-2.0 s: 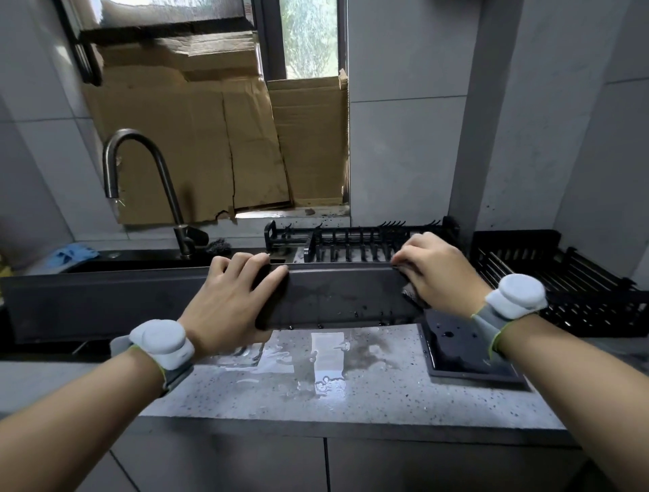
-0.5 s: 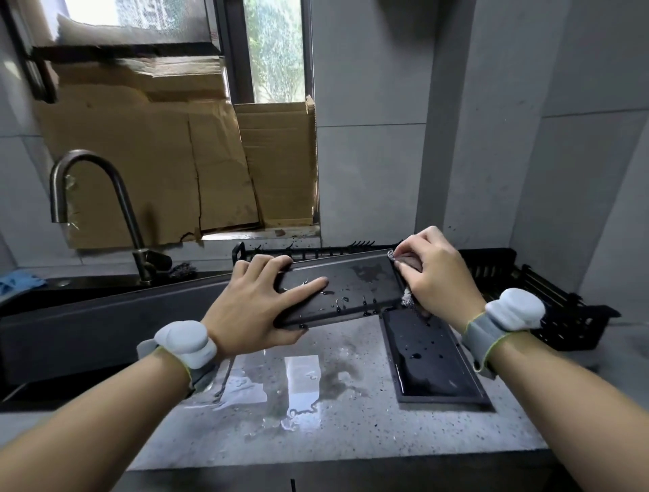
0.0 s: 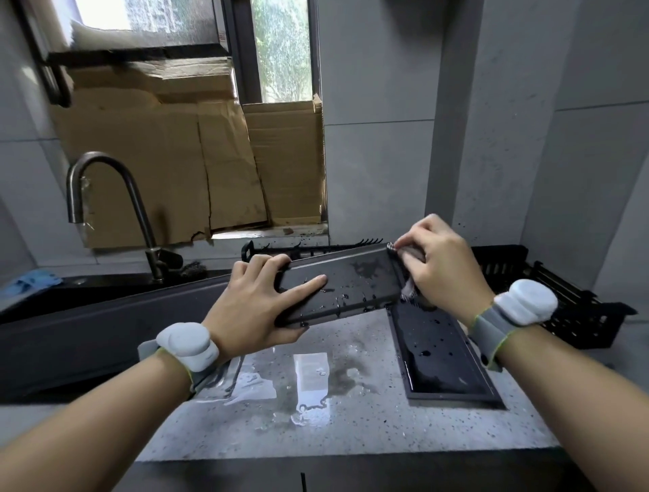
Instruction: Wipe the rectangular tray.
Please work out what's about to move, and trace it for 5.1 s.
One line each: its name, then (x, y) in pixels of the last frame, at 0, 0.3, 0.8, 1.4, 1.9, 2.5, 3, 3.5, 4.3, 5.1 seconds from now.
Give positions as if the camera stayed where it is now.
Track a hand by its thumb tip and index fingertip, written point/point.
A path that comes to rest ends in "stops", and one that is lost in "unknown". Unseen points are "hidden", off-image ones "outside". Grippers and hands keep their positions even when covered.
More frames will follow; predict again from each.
long dark gray rectangular tray: (193, 317) (181, 321) (195, 325) (190, 331) (166, 340) (173, 324) (177, 329) (176, 332) (200, 325) (191, 330)
gray-pink cloth with patterned trim: (408, 274) (403, 306) (354, 328) (340, 333) (379, 312) (352, 287) (340, 305) (376, 249) (382, 248) (316, 267)
left hand: (303, 324)/(315, 272) (298, 324)/(307, 271) (319, 312)/(320, 259) (318, 311)/(320, 257) (296, 319)/(301, 266) (302, 329)/(298, 271) (311, 322)/(302, 272) (301, 325)/(283, 269) (302, 309)/(278, 256) (306, 329)/(290, 273)
right hand: (402, 250)/(397, 251) (397, 280)/(394, 278) (353, 299)/(353, 295) (337, 312)/(335, 315) (378, 281)/(370, 270) (346, 265)/(343, 263) (326, 271)/(319, 268) (374, 234)/(378, 236) (391, 260)/(387, 235) (331, 266)/(323, 260)

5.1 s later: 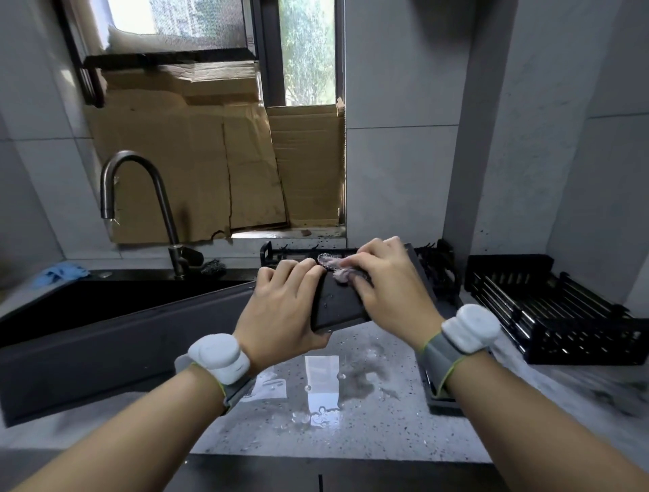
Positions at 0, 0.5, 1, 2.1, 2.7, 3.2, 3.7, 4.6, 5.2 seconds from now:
long dark gray rectangular tray: (218, 327) (208, 316) (267, 304) (299, 286) (295, 296) (286, 303) (295, 304) (298, 291) (312, 275)
gray-pink cloth with patterned trim: (341, 270) (348, 266) (399, 251) (423, 258) (414, 248) (397, 260) (366, 269) (362, 260) (369, 270)
left hand: (329, 331)/(314, 275) (328, 322)/(320, 269) (268, 336)/(291, 269) (289, 333)/(294, 260) (291, 337)/(299, 262) (278, 348)/(289, 270) (281, 349)/(297, 273) (296, 333)/(293, 258) (307, 314)/(300, 244)
right hand: (356, 269)/(348, 263) (352, 259)/(346, 256) (404, 241)/(395, 240) (434, 263)/(431, 245) (430, 251)/(421, 237) (412, 261)/(404, 243) (374, 257)/(375, 248) (382, 268)/(370, 248) (386, 278)/(375, 259)

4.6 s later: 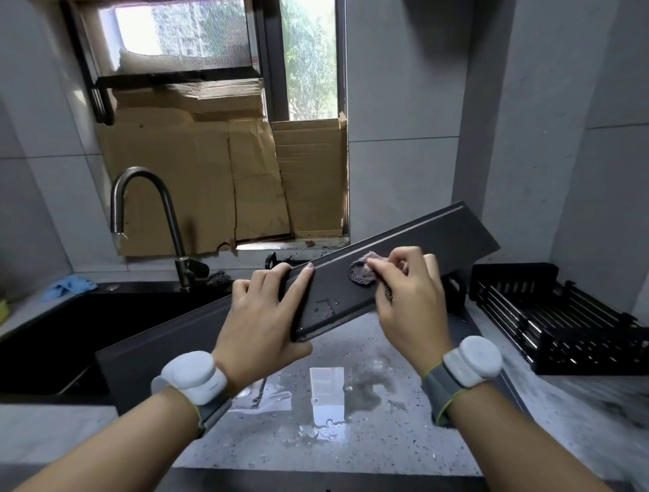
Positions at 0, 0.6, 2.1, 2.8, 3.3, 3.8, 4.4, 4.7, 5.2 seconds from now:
long dark gray rectangular tray: (304, 302) (318, 286) (307, 314) (314, 313) (349, 307) (348, 292) (370, 284) (380, 283) (357, 246)
gray-pink cloth with patterned trim: (367, 271) (375, 282) (344, 290) (337, 298) (381, 287) (378, 272) (346, 273) (327, 279) (374, 237)
left hand: (303, 345)/(299, 270) (314, 326)/(306, 256) (305, 353)/(321, 284) (306, 353)/(322, 301) (269, 363)/(300, 288) (255, 354)/(278, 284) (273, 342)/(298, 274) (284, 348)/(303, 281) (291, 339)/(289, 264)
right hand: (387, 279)/(375, 259) (391, 289)/(380, 270) (357, 288)/(345, 279) (341, 290)/(335, 276) (385, 279)/(372, 272) (374, 262)/(370, 257) (349, 259)/(344, 253) (331, 266)/(324, 264) (377, 249)/(382, 226)

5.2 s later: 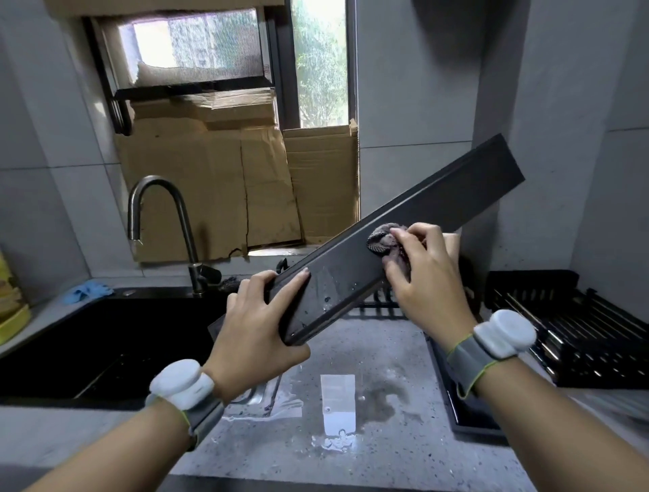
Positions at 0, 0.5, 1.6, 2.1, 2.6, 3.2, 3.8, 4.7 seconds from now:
long dark gray rectangular tray: (370, 254) (384, 249) (373, 250) (374, 251) (407, 294) (425, 302) (397, 271) (405, 266)
gray-pink cloth with patterned trim: (387, 244) (369, 273) (354, 312) (340, 331) (335, 280) (352, 288) (359, 257) (340, 265)
left hand: (304, 347)/(301, 271) (309, 351)/(307, 274) (317, 344)/(310, 271) (322, 343)/(311, 272) (320, 371)/(319, 305) (314, 375)/(328, 310) (305, 372)/(310, 298) (320, 349)/(320, 272)
right hand: (390, 257)/(395, 233) (396, 278)/(375, 257) (383, 321)/(362, 304) (364, 338)/(340, 324) (357, 285)/(346, 272) (359, 282)/(347, 278) (371, 252)/(359, 249) (368, 274)/(344, 260)

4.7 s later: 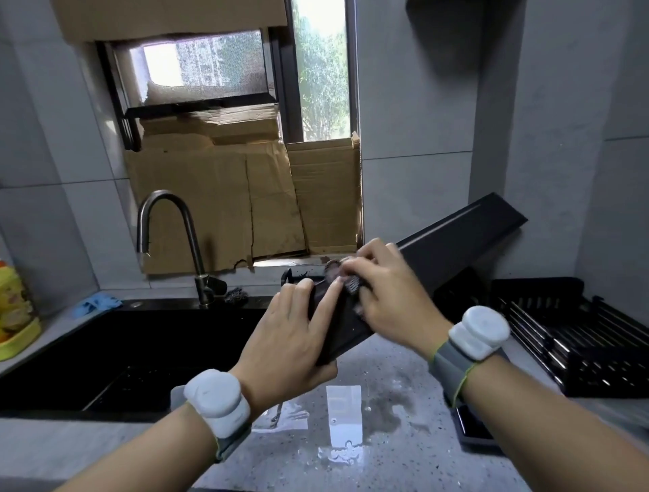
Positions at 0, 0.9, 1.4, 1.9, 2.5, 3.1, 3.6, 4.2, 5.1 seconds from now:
long dark gray rectangular tray: (406, 276) (365, 238) (362, 222) (357, 220) (320, 210) (295, 206) (330, 212) (319, 220) (317, 225)
gray-pink cloth with patterned trim: (343, 276) (330, 293) (362, 300) (376, 297) (363, 319) (370, 304) (343, 306) (376, 322) (358, 329)
left hand: (324, 359)/(323, 283) (329, 331)/(296, 264) (339, 336)/(293, 271) (292, 291)/(305, 292) (285, 288)/(298, 293) (275, 284)/(287, 280) (303, 299)/(312, 305) (307, 301)/(320, 304) (319, 300)/(333, 298)
right hand: (370, 285)/(346, 271) (350, 305)/(328, 286) (357, 283)/(366, 278) (376, 289)/(375, 279) (359, 309)/(353, 304) (373, 289)/(365, 289) (364, 300)/(342, 289) (398, 325)/(373, 314) (379, 347)/(358, 336)

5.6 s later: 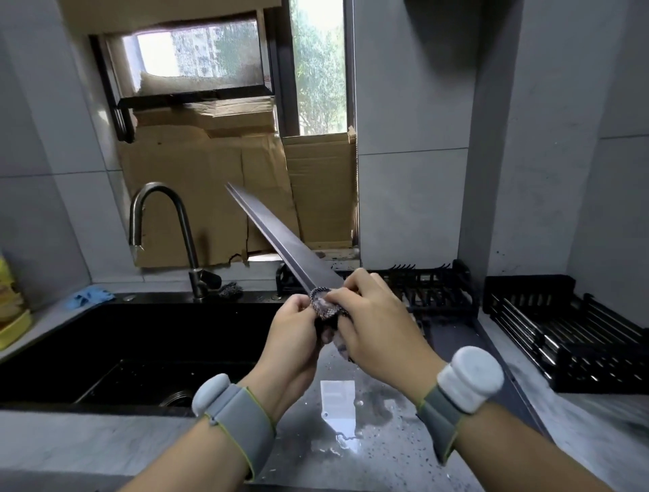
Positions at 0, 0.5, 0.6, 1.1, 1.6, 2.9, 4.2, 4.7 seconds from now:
long dark gray rectangular tray: (284, 241) (313, 245) (317, 239) (310, 299) (306, 282) (357, 284) (527, 356) outside
gray-pink cloth with patterned trim: (329, 312) (346, 326) (348, 334) (376, 347) (384, 367) (348, 400) hidden (349, 392)
left hand: (329, 314)/(325, 303) (340, 315)/(337, 308) (342, 311)/(339, 307) (357, 311)/(366, 321) (302, 300)/(294, 313) (290, 352)/(295, 335) (333, 412)/(320, 400) (587, 442)/(621, 448)
right hand: (342, 315)/(329, 306) (336, 339)/(341, 326) (348, 343)/(345, 331) (377, 325)/(382, 339) (378, 330)/(379, 340) (347, 379)/(333, 376) (497, 420)/(495, 438) outside

